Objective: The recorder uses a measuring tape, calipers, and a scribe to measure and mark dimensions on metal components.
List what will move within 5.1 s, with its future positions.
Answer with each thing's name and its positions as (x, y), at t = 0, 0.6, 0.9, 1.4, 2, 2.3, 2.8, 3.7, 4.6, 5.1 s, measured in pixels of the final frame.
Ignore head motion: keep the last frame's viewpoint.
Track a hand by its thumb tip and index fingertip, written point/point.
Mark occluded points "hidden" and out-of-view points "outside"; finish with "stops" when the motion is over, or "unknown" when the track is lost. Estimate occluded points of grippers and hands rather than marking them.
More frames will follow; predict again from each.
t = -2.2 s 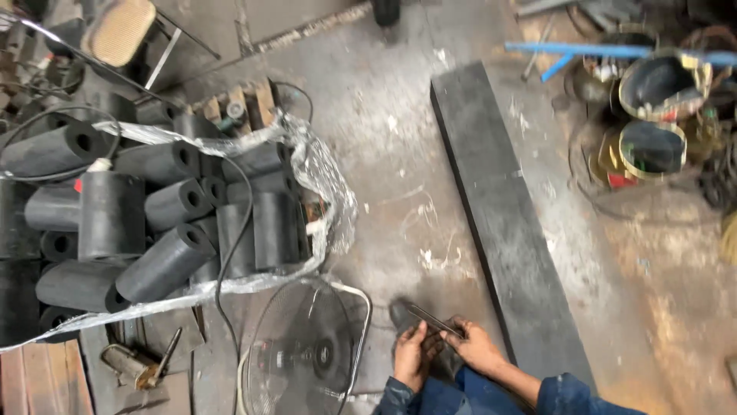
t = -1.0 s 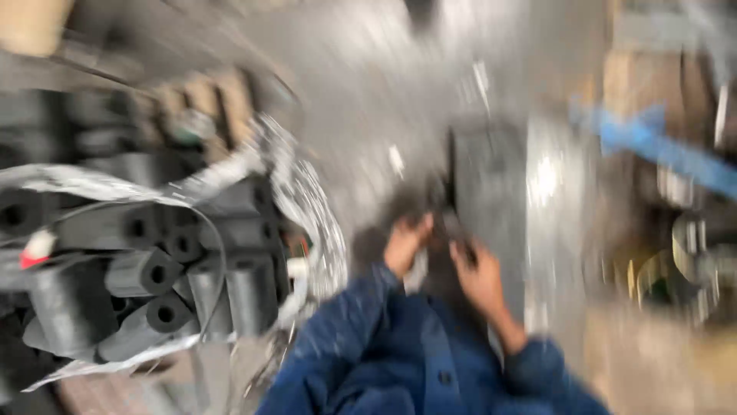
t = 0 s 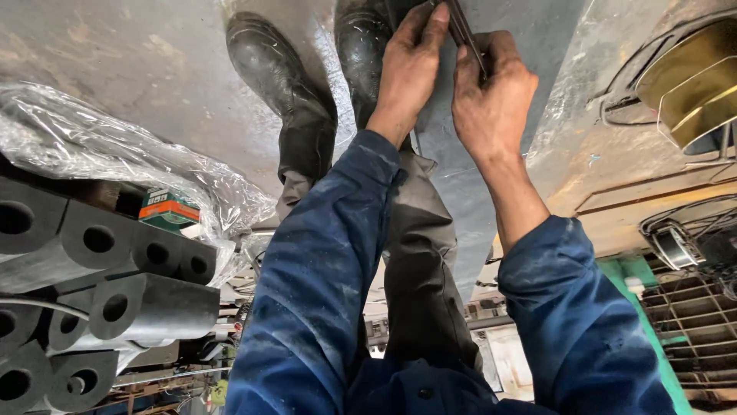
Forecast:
metal divider calipers: (466, 37) (465, 31) (465, 33) (462, 26) (457, 3) (462, 20) (442, 10) (536, 22) hidden hidden
left hand: (442, 13)/outside (444, 10)/(441, 0) (443, 14)/outside (441, 10)/outside (445, 21)/(465, 20) (457, 10)/(467, 19) (435, 8)/(442, 28) (498, 21)/(495, 13) (551, 3)/(544, 5) (563, 6)/outside
right hand: (469, 46)/(473, 48) (467, 47)/(472, 47) (467, 46)/(470, 48) (471, 40)/(475, 36) (457, 21)/(477, 24) (475, 31)/(474, 46) (449, 77)/(454, 16) (538, 52)/(529, 50) (592, 0)/(590, 29) unknown

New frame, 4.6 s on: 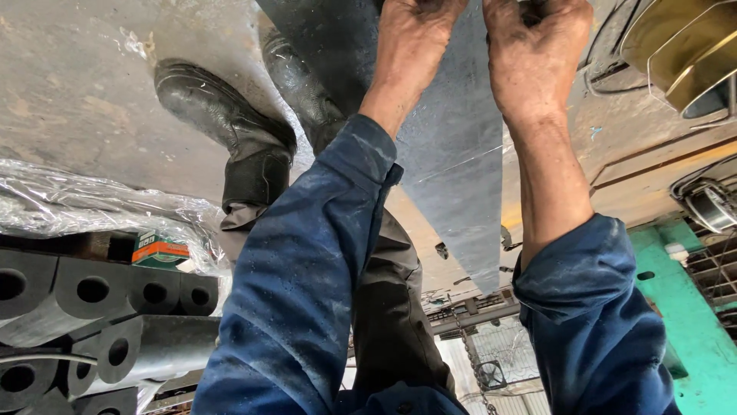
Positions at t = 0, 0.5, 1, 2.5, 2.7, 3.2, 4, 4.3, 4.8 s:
metal divider calipers: hidden hidden hidden hidden hidden (405, 235) (434, 203) stops
left hand: outside outside outside (352, 130)/(367, 136) (343, 190)/(360, 189) (389, 225)/(391, 215) (424, 198)/(420, 187) (424, 193)/(421, 181) (425, 193)/(420, 181)

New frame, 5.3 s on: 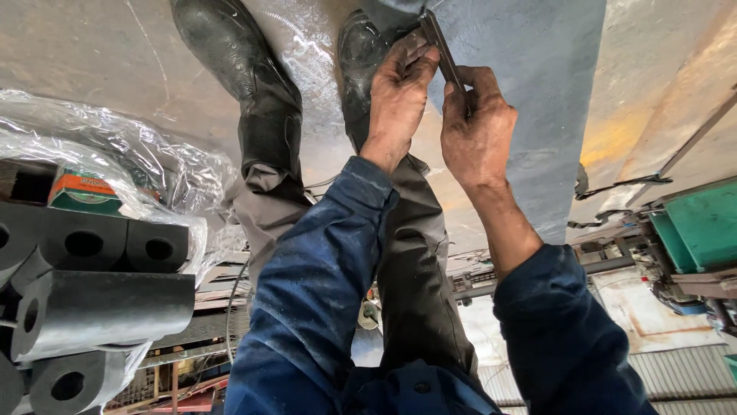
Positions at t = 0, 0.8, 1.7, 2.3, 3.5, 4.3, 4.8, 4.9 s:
metal divider calipers: (446, 60) (442, 33) (428, 52) (445, 42) (490, 175) (493, 173) stops
left hand: (433, 56)/(431, 37) (420, 46)/(439, 46) (419, 38)/(420, 60) (335, 95)/(340, 93) (483, 167)/(480, 157) (488, 167)/(483, 156) (483, 167)/(478, 159) (477, 171)/(473, 163)
right hand: (453, 85)/(457, 78) (446, 49)/(452, 39) (420, 102)/(434, 64) (461, 60)/(444, 60) (496, 193)/(494, 191) (497, 192)/(494, 190) (508, 191)/(507, 188) (508, 191)/(508, 187)

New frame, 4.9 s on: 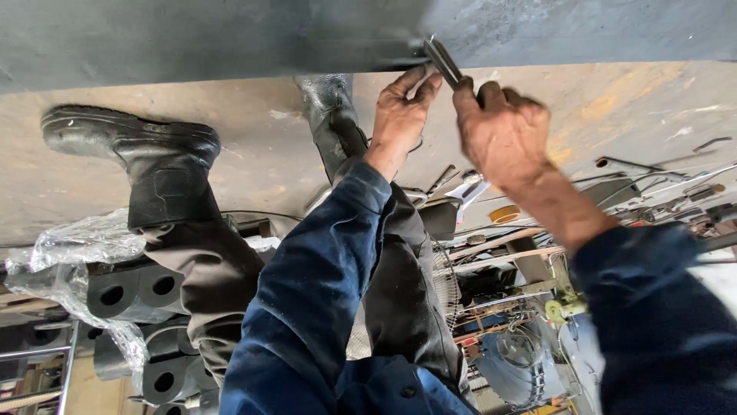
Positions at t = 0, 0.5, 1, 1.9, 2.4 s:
metal divider calipers: (447, 66) (450, 62) (443, 84) (462, 68) outside
left hand: (437, 82)/(436, 69) (437, 76)/(445, 74) (434, 63)/(434, 72) (440, 47)/(433, 45) outside
right hand: (473, 95)/(473, 87) (463, 89)/(470, 82) (440, 111)/(454, 101) (469, 95)/(458, 93) outside

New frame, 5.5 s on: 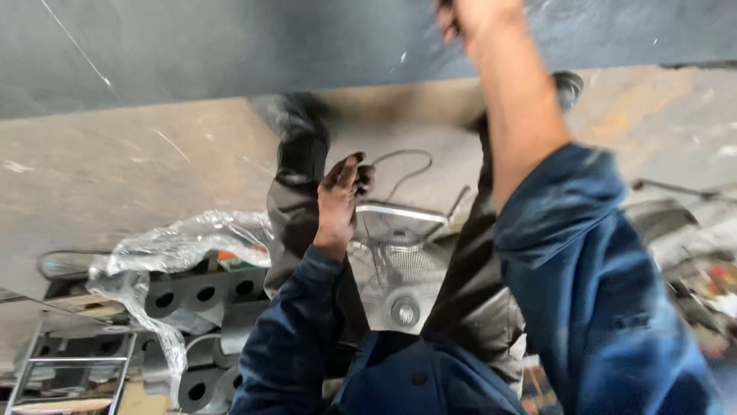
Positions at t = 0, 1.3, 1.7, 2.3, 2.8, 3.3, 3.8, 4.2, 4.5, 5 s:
metal divider calipers: hidden (657, 73) (658, 74) (666, 70) (673, 52) (668, 66) (666, 63) (705, 54) hidden hidden
left hand: (352, 161)/(363, 159) (642, 63)/(633, 60) (641, 63)/(632, 60) (647, 62)/(636, 62) (644, 70)/(637, 76) (655, 62)/(643, 74) (634, 61)/(626, 63) (647, 52)/(630, 64) (690, 1)/(682, 15) outside/(695, 0)

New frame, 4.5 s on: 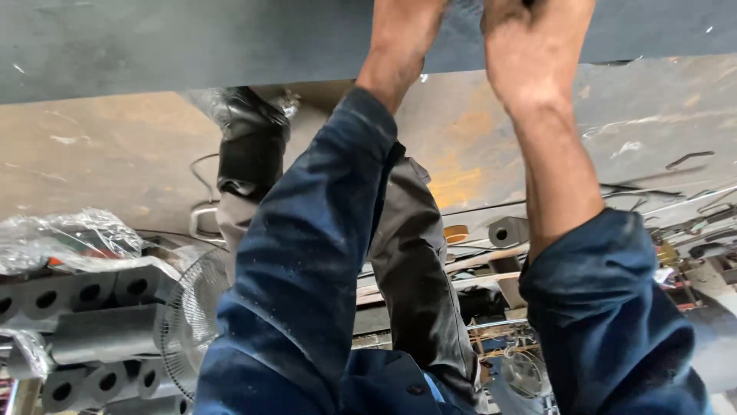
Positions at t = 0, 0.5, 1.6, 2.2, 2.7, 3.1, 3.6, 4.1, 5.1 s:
left hand: outside/(440, 7) outside outside outside (384, 72)/(396, 77) (346, 114)/(360, 119) (690, 28)/(660, 20) outside outside
right hand: outside/(499, 23) outside outside (472, 14)/outside outside outside (708, 60)/(709, 51) outside outside

